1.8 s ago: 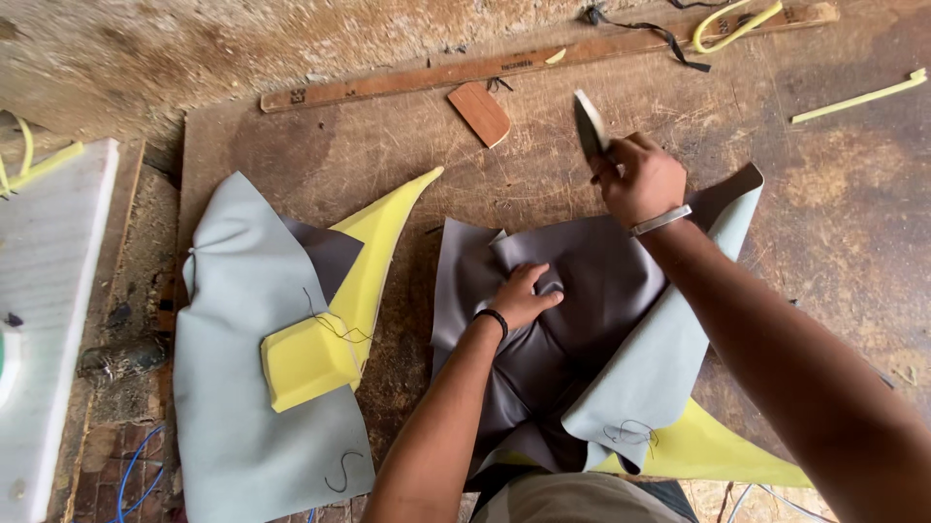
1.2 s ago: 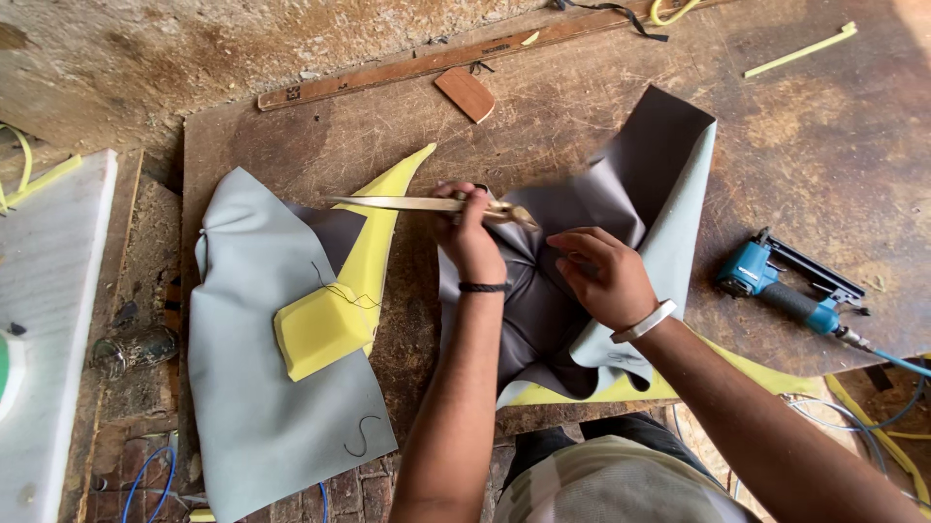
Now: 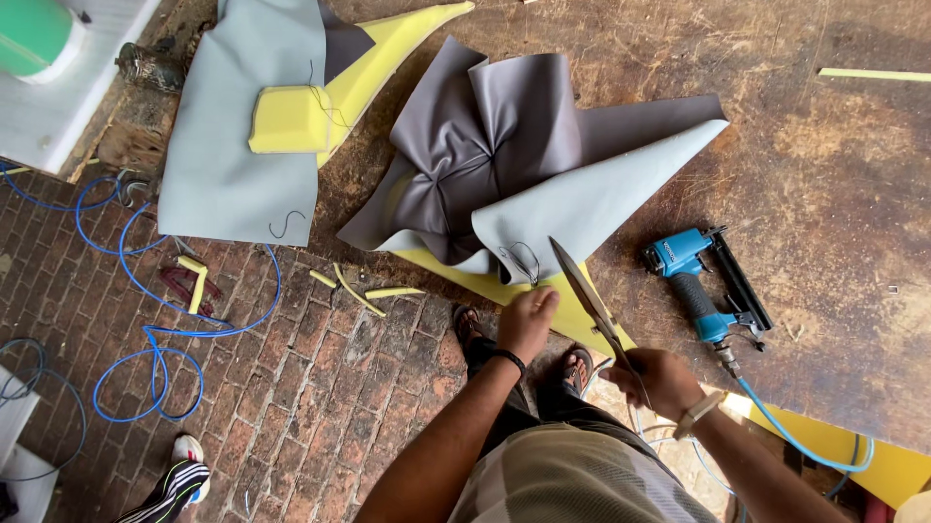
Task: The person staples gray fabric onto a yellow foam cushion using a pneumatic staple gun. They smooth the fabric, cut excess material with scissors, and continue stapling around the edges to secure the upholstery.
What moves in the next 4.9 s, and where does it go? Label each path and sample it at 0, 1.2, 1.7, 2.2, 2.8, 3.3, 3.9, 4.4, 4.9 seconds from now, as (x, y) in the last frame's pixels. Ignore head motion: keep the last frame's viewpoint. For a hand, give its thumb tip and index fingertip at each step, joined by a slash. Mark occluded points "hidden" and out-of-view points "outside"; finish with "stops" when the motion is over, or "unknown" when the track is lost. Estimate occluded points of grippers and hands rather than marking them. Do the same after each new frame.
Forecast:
large metal scissors: (604, 320) (572, 348) (640, 324) (732, 179) (723, 191) stops
foam cushion panel with gray tufted fabric: (509, 182) (509, 182) (509, 182) (509, 179) (513, 202) (498, 204) (458, 233) (464, 244) (468, 257)
left hand: (558, 294)/(553, 291) (523, 283)/(522, 281) (415, 312)/(405, 310) (519, 245)/(499, 236) (518, 294)/(529, 283) (435, 298)/(444, 294) (399, 245)/(395, 221) (483, 211)/(475, 197) (501, 273)/(506, 258)
right hand: (604, 372)/(617, 380) (579, 380)/(596, 408) (651, 365)/(659, 379) (709, 200)/(715, 208) (547, 304)/(539, 273) (531, 309)/(534, 282) (423, 354)/(427, 335) (528, 171)/(555, 152) (568, 314)/(573, 314)

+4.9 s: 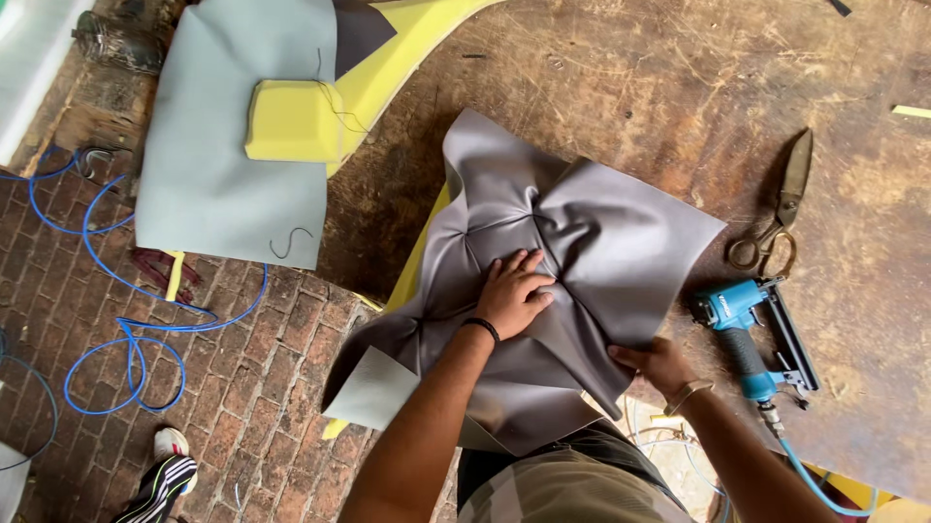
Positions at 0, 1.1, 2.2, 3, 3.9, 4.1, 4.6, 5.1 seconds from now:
foam cushion panel with gray tufted fabric: (516, 283) (551, 295) (552, 291) (527, 307) (543, 333) (534, 326) (539, 309) (545, 310)
left hand: (554, 305)/(557, 284) (600, 324)/(612, 310) (554, 386)/(576, 358) (593, 400)/(581, 381) (597, 357)/(599, 338) (601, 346)/(600, 329) (607, 349)/(614, 342) (613, 332)/(595, 287)
right hand: (619, 345)/(621, 341) (642, 343)/(639, 330) (633, 370)/(640, 363) (609, 337)/(644, 316) (638, 374)/(643, 352) (635, 356)/(641, 337) (654, 362)/(655, 345) (637, 384)/(649, 374)

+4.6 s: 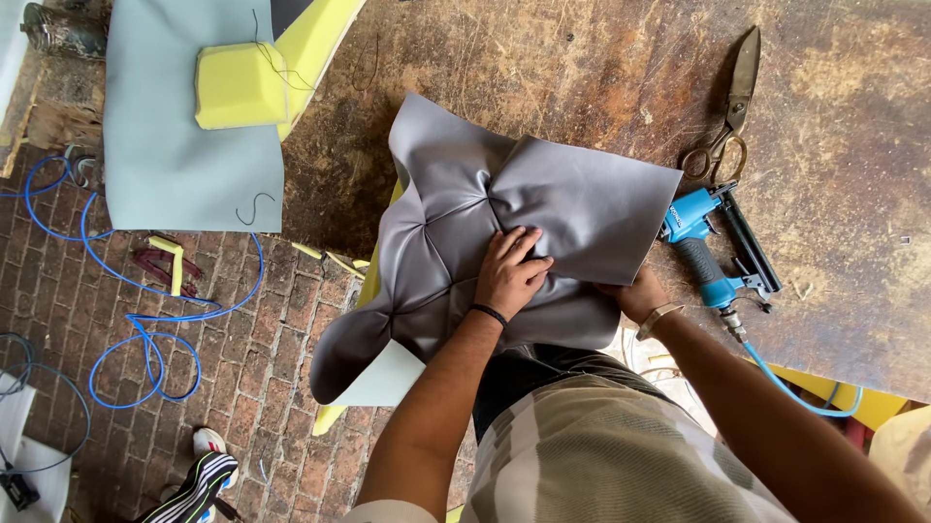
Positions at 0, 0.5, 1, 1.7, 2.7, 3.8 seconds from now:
foam cushion panel with gray tufted fabric: (480, 247) (487, 247) (472, 245) (445, 241) (442, 238) (448, 210)
left hand: (543, 272)/(548, 263) (546, 254)/(525, 212) (554, 257)/(533, 211) (508, 243)/(503, 212) (519, 243)/(513, 212) (497, 252)/(500, 215)
right hand: (597, 284)/(599, 270) (584, 308)/(599, 301) (610, 261)/(617, 246) (548, 267)/(560, 258) (549, 224)/(554, 219) (566, 197)/(586, 181)

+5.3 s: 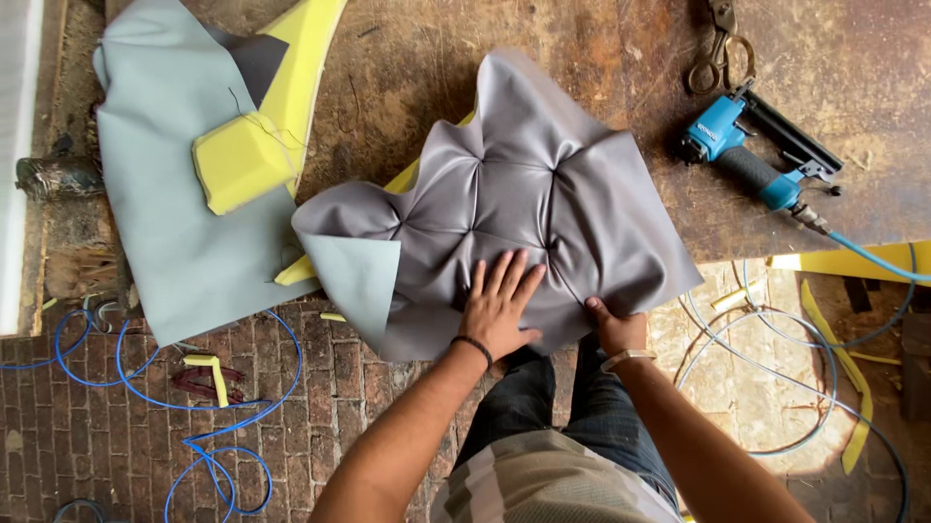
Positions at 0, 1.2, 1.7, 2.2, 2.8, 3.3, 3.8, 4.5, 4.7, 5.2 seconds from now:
blue pneumatic staple gun: (756, 148) (756, 148) (756, 148) (747, 125) (739, 123) (723, 117) (743, 176) (840, 83) (840, 83) (723, 172)
foam cushion panel with gray tufted fabric: (502, 218) (533, 143) (519, 121) (560, 135) (609, 143) (608, 156) (577, 166) (576, 96) (562, 89) (553, 120)
left hand: (536, 316)/(542, 255) (452, 49)/(492, 62) (481, 25)/(489, 19) (555, 78)/(533, 28) (602, 94)/(576, 36) (598, 122)/(586, 19) (558, 142)/(538, 97) outside outside outside
right hand: (587, 294)/(597, 294) (512, 46)/(503, 75) (501, 69)/(494, 92) (689, 175)/(717, 129) (722, 176)/(733, 166) (711, 179)/(712, 158) (692, 202)/(699, 140) outside outside (644, 169)/(673, 144)

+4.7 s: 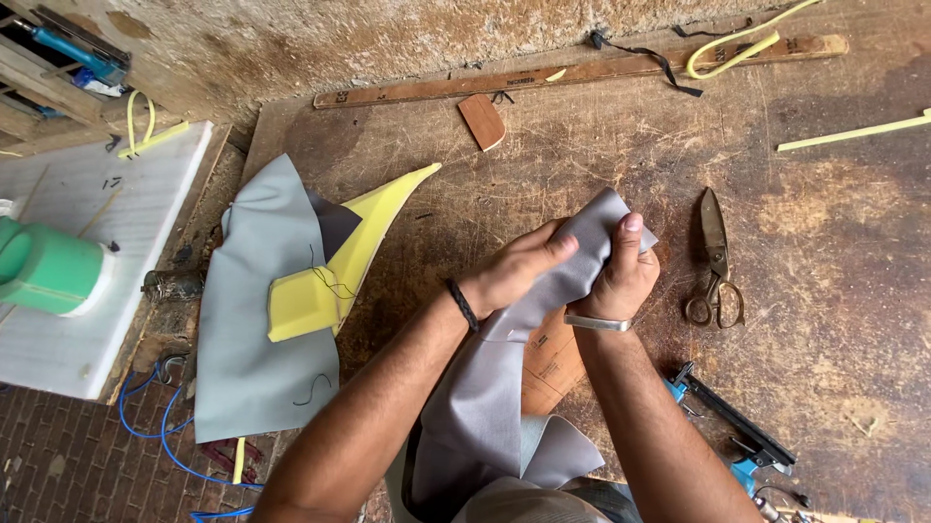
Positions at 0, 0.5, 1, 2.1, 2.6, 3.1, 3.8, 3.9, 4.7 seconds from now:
blue pneumatic staple gun: (727, 421) (689, 425) (684, 386) (633, 370) (710, 402) (709, 427) stops
foam cushion panel with gray tufted fabric: (521, 349) (521, 357) (531, 376) (538, 385) (505, 321) (506, 327) (504, 327) (511, 327) (511, 339)
left hand: (572, 244)/(591, 231) (574, 241)/(560, 236) (601, 257)/(582, 241) (609, 246)/(595, 245) (525, 274)/(499, 236) (442, 429)/(477, 416) (524, 417)/(534, 409) (529, 417)/(532, 413) (505, 459)/(512, 410)
right hand: (639, 219)/(609, 225) (625, 393)/(661, 376) (660, 395)/(675, 384) (614, 386)/(639, 381) (684, 416)/(696, 375) (643, 378)/(614, 378) (562, 432)/(558, 435) (565, 439)/(556, 440) (548, 437)/(552, 449)

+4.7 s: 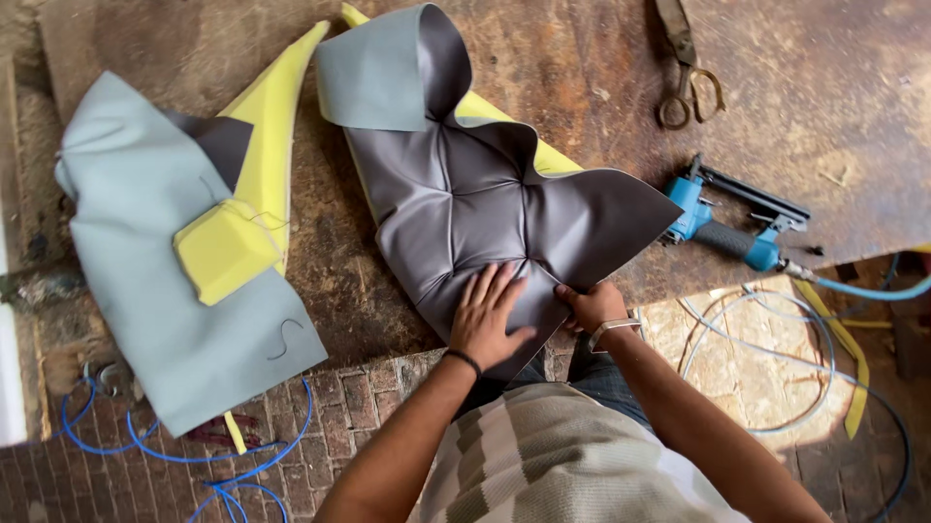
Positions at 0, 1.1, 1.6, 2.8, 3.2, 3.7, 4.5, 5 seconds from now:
blue pneumatic staple gun: (730, 218) (730, 218) (730, 218) (730, 218) (689, 183) (648, 146) (307, 238) (627, 133)
foam cushion panel with gray tufted fabric: (487, 203) (388, 171) (384, 97) (358, 240) (378, 253) (382, 226) (377, 260) (359, 166)
left hand: (528, 322)/(520, 273) (176, 336)/(265, 151) (367, 93)/(321, 39) (260, 273)/(302, 273) (270, 271)/(272, 250) (295, 258)/(301, 252) (297, 247)/(305, 235) (327, 277)/(326, 263)
right hand: (558, 286)/(563, 296) outside/(328, 40) (375, 107)/(360, 128) (294, 258)/(316, 278) (652, 206)/(678, 171) (639, 159)/(662, 148) (423, 219)/(389, 209) (632, 164)/(632, 116)

